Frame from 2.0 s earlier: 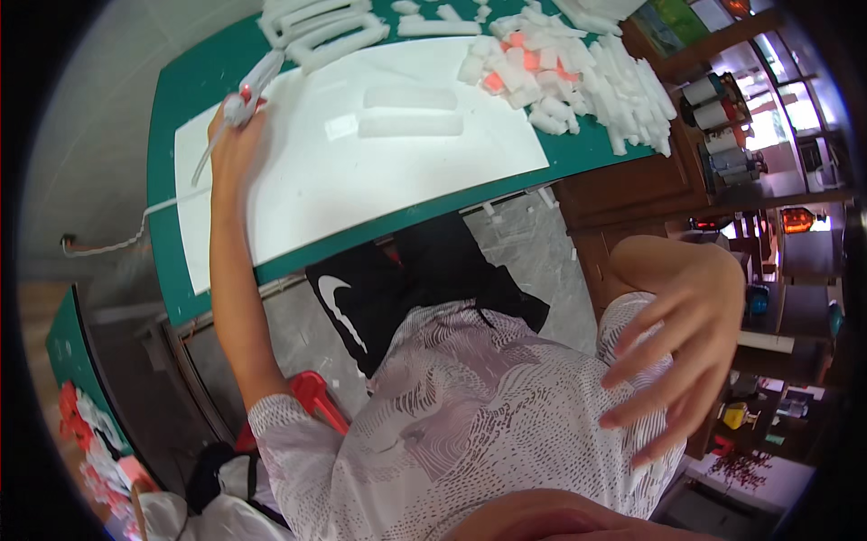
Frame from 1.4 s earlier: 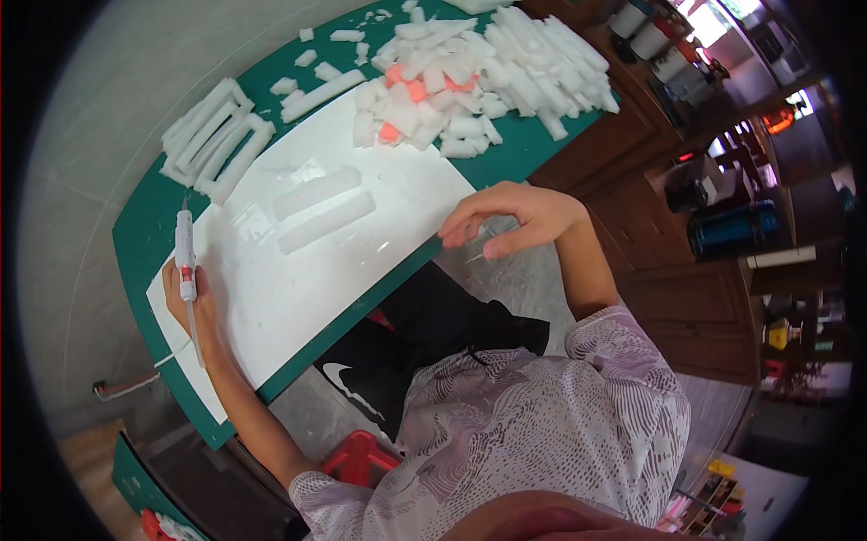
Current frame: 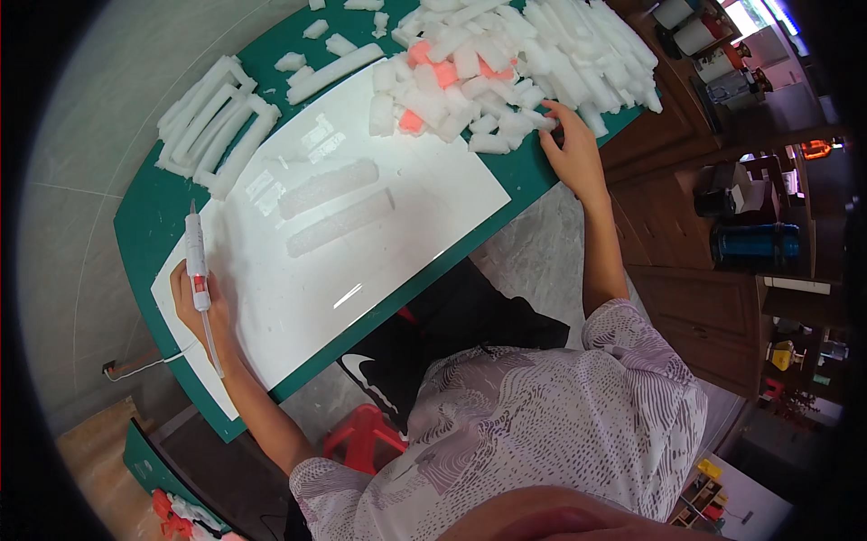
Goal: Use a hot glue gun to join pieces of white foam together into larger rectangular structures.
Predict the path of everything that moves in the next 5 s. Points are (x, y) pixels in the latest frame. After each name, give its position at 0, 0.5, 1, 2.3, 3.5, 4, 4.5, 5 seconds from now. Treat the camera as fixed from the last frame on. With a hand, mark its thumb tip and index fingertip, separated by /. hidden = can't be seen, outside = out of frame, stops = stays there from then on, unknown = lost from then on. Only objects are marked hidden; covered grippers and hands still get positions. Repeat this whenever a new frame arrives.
right hand: (545, 128)/(544, 100) (544, 130)/(533, 102) (564, 130)/(560, 101) (547, 133)/(554, 100) (544, 134)/(553, 106) (544, 136)/(548, 107) (552, 133)/(562, 107) (557, 122)/(558, 108)

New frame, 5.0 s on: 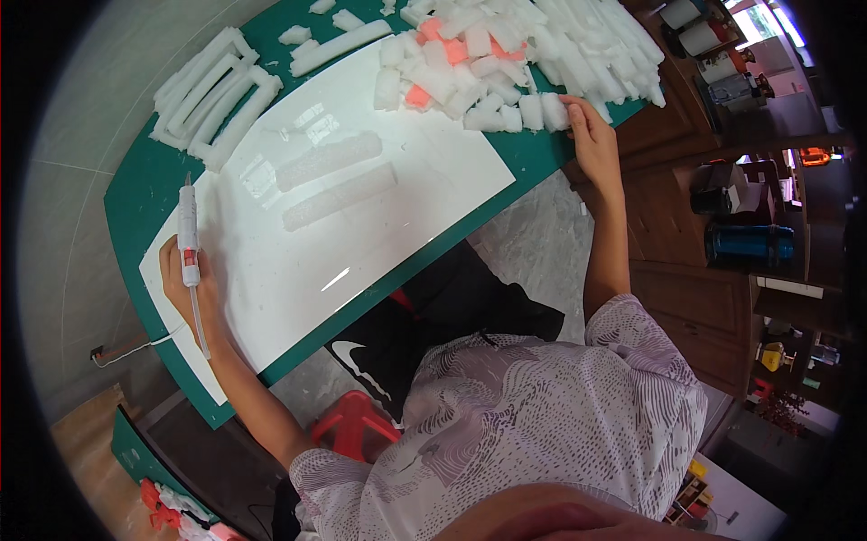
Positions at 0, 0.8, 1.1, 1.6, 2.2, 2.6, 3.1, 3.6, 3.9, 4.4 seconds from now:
white hot glue gun: (188, 227) (187, 228) (184, 232) (194, 231) (236, 221) (251, 223) (258, 222) (262, 221) (260, 220) (268, 220)
pair of small white foam blocks: (554, 111) (553, 121) (572, 99) (399, 71) (255, 148) (262, 146) (268, 145) stops
left hand: (195, 248)/(184, 235) (194, 250)/(184, 236) (193, 250)/(181, 237) (199, 251)/(188, 238) (239, 247)/(216, 231) (245, 244)/(228, 230) (241, 247)/(232, 231) (246, 248)/(235, 231) (246, 247)/(235, 229) (251, 251)/(243, 228)
right hand: (563, 109)/(564, 95) (553, 128)/(558, 103) (568, 118)/(576, 79) (410, 95)/(399, 45) (270, 165)/(243, 132) (273, 164)/(250, 130) (279, 163)/(258, 130) stops

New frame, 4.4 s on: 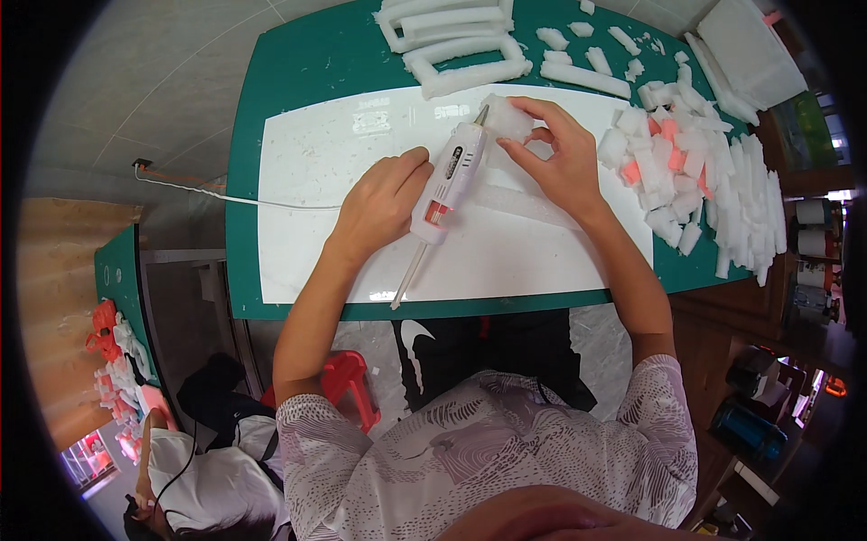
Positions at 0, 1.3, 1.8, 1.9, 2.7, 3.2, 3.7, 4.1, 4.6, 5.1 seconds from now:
white hot glue gun: (452, 177) (438, 172) (450, 181) (447, 182) (447, 195) stops
pair of small white foam blocks: (507, 120) (509, 109) (507, 112) (505, 117) (505, 140) (508, 136) (503, 137) stops
left hand: (413, 190)/(425, 166) (419, 191)/(415, 160) (425, 197)/(424, 167) (423, 196)/(422, 166) (424, 213)/(429, 179) (424, 211)/(431, 180) (425, 219)/(438, 185) (433, 217)/(440, 185) stops
right hand: (503, 139)/(508, 100) (506, 132)/(516, 93) (508, 138)/(510, 95) (511, 141)/(507, 97) (515, 160)/(497, 119) (518, 157)/(502, 116) (511, 164)/(495, 118) stops

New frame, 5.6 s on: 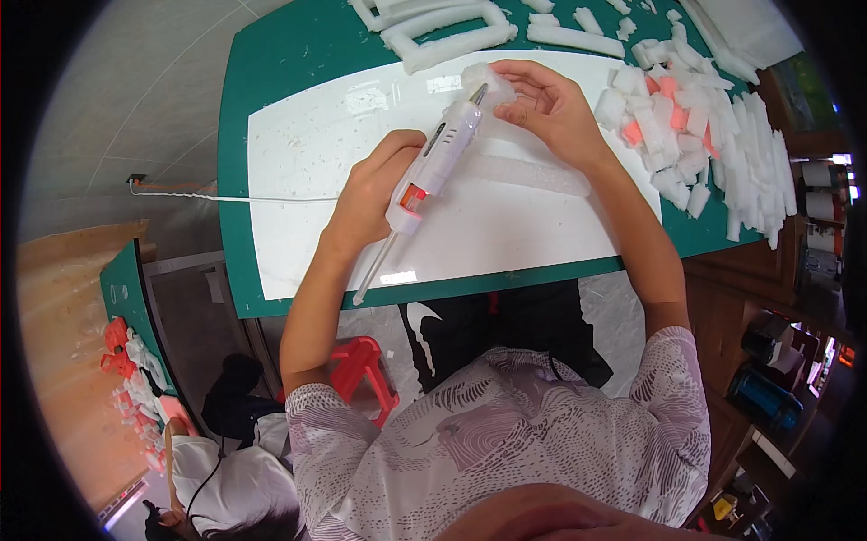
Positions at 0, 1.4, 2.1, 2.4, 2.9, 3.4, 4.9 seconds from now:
white hot glue gun: (438, 158) (426, 159) (424, 158) (427, 160) (428, 160) (429, 163) (419, 157)
pair of small white foam blocks: (488, 87) (492, 95) (498, 104) (501, 104) (501, 102) (500, 98) (498, 108)
left hand: (422, 188)/(425, 155) (415, 177)/(413, 151) (408, 174)/(420, 154) (413, 179)/(420, 157) (421, 184)/(422, 156) (416, 175)/(413, 148) (411, 190)/(420, 156)
right hand: (494, 115)/(486, 71) (505, 118)/(485, 77) (510, 136)/(477, 77) (512, 131)/(484, 76) (513, 129)/(488, 84) (513, 124)/(490, 81) (512, 132)/(482, 88)

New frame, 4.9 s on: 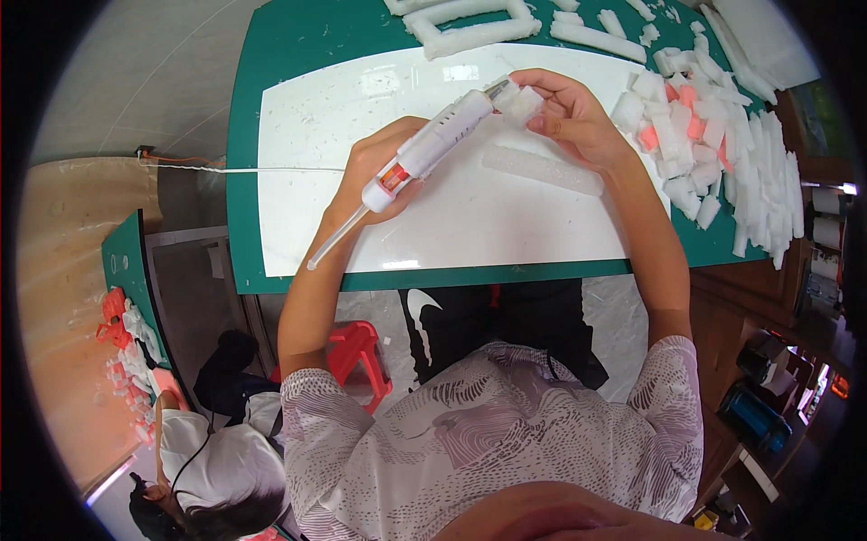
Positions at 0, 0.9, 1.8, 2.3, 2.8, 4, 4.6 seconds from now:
pair of small white foam blocks: (518, 100) (520, 101) (521, 101) (522, 101) (522, 100) (526, 99) (536, 107)
right hand: (529, 125)/(502, 79) (532, 126)/(505, 80) (533, 127)/(506, 80) (535, 127)/(508, 80) (536, 128)/(509, 80) (540, 127)/(511, 79) (548, 131)/(516, 83)

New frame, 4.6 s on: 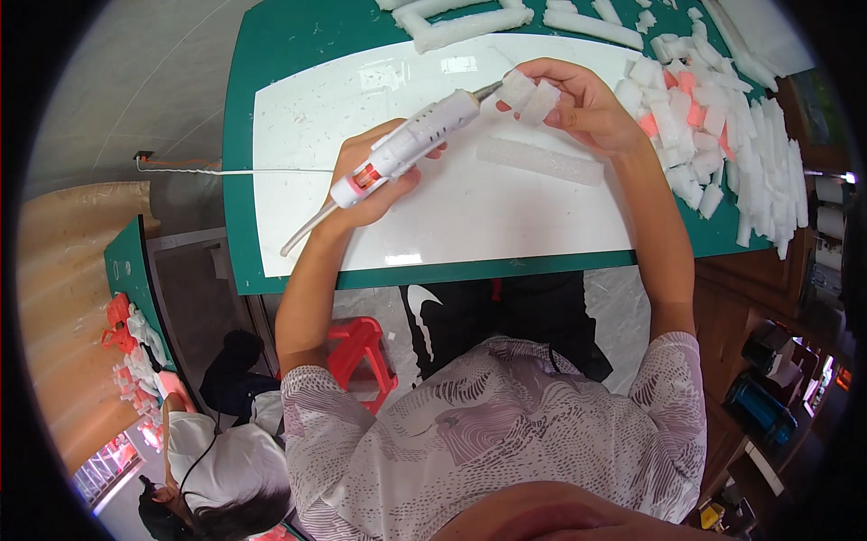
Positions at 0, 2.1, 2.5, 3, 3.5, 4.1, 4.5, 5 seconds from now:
white hot glue gun: (412, 143) (421, 150) (430, 154) (424, 152) (429, 156) (431, 155) (443, 165) (438, 153)
pair of small white foam blocks: (528, 96) (510, 96) (510, 98) (511, 100) (513, 97) (516, 93) (509, 86) (503, 84)
left hand: (407, 179)/(429, 137) (414, 163)/(428, 139) (423, 170)/(430, 144) (418, 164)/(429, 145) (424, 171)/(429, 144) stops
right hand: (542, 121)/(506, 73) (524, 124)/(497, 75) stops

